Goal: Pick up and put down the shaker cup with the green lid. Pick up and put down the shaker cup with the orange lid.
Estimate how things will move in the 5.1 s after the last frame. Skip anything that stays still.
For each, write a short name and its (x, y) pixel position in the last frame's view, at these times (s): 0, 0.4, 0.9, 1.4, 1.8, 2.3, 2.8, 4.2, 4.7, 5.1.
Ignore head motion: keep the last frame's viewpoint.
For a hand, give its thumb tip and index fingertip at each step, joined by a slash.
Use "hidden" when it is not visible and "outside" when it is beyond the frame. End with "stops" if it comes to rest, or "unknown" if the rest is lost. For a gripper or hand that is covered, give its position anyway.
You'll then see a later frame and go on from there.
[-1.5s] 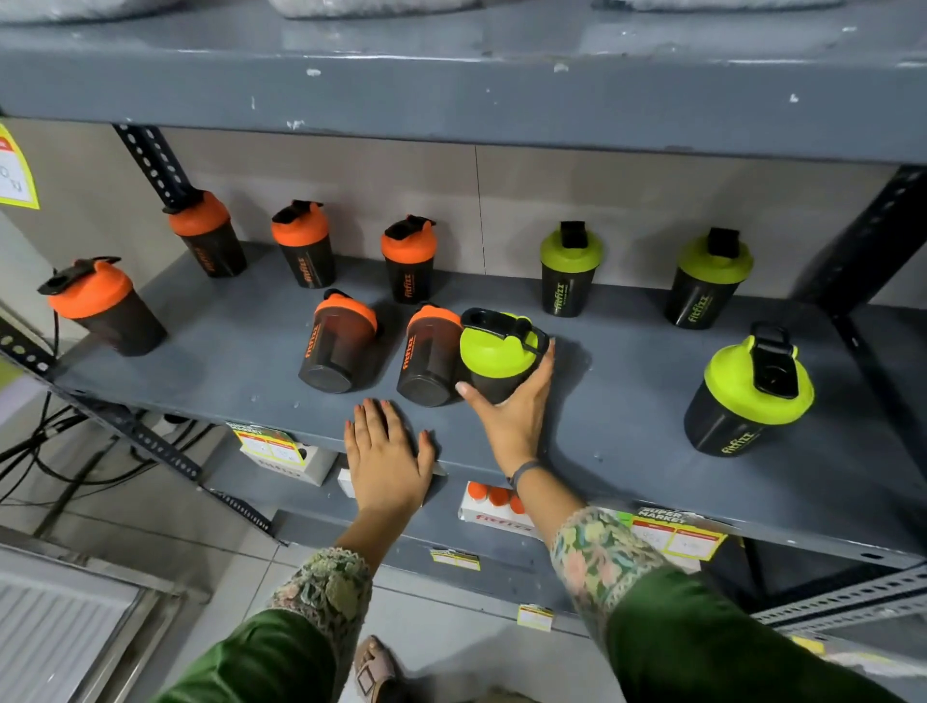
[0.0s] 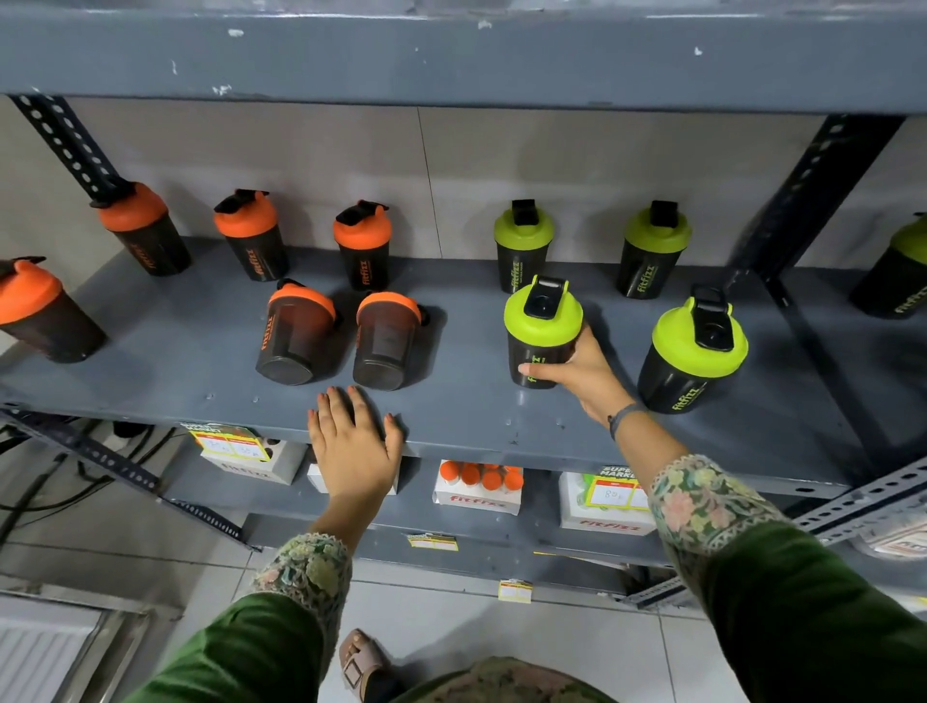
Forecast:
dark shaker cup with orange lid: (387, 339) (387, 339) (391, 340) (432, 320) (436, 332) (434, 340) (422, 358) (178, 320) stops
dark shaker cup with orange lid: (294, 333) (294, 333) (294, 333) (294, 333) (294, 333) (294, 333) (294, 333) (271, 332) (291, 308) (339, 316)
left hand: (389, 416)/(352, 397) (388, 415)/(352, 395) (389, 414)/(350, 391) (390, 415)/(352, 396) (390, 413)/(352, 389) (389, 414)/(354, 383) (380, 420)/(353, 387) (148, 382)/(135, 360) (163, 383)/(135, 357) (163, 384)/(136, 359)
right hand: (519, 375)/(546, 321) (513, 394)/(540, 384) (354, 312)/(429, 307) (407, 353)/(455, 288) (405, 378)/(462, 318) (419, 367)/(437, 342) (432, 375)/(418, 374) (232, 308)/(266, 289) (264, 305)/(292, 318) (311, 358)/(359, 298)

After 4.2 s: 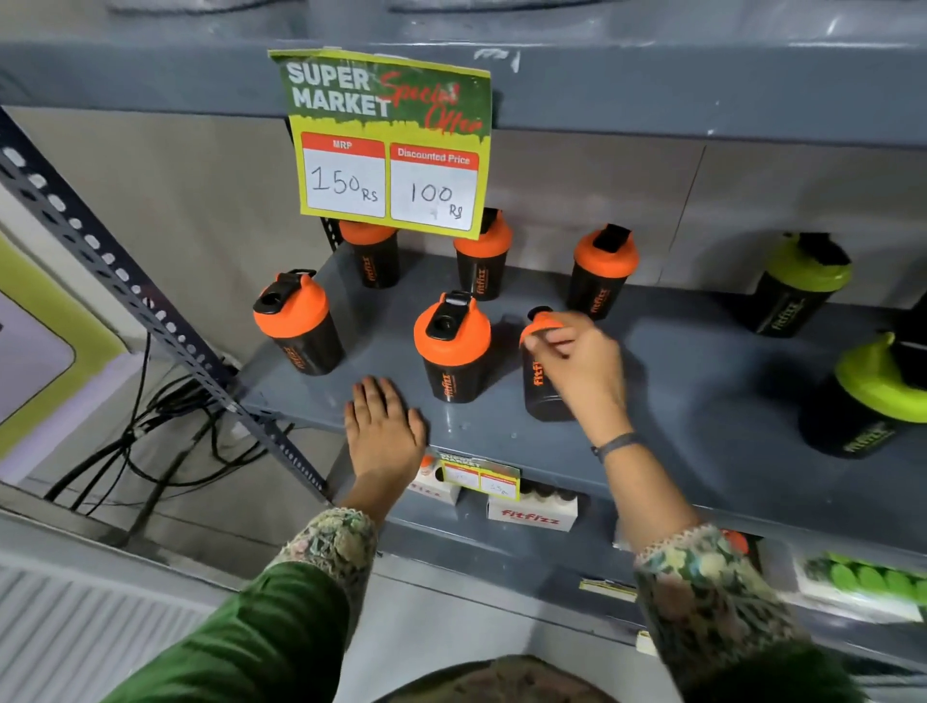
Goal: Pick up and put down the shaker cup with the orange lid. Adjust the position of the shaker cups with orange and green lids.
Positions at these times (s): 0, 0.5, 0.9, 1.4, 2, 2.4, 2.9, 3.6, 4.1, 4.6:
dark shaker cup with orange lid: (547, 368) (571, 343) (646, 361) (639, 380) (614, 382) (669, 362) (608, 364) (597, 369) stops
left hand: (413, 408)/(380, 380) (413, 407)/(381, 376) (411, 407)/(380, 378) (409, 407)/(379, 375) (410, 407)/(380, 375) (409, 404)/(379, 374) (483, 395)/(401, 360) (483, 384)/(392, 350) (490, 411)/(398, 376) (577, 527)/(514, 469)
right hand: (523, 341)/(544, 321) (555, 341)/(558, 352) (617, 406)/(660, 340) (613, 445)/(655, 366) (620, 418)/(599, 403) (694, 410)/(646, 399) (594, 416)/(610, 370) (578, 427)/(602, 364) (587, 442)/(620, 364) (714, 480)/(757, 427)

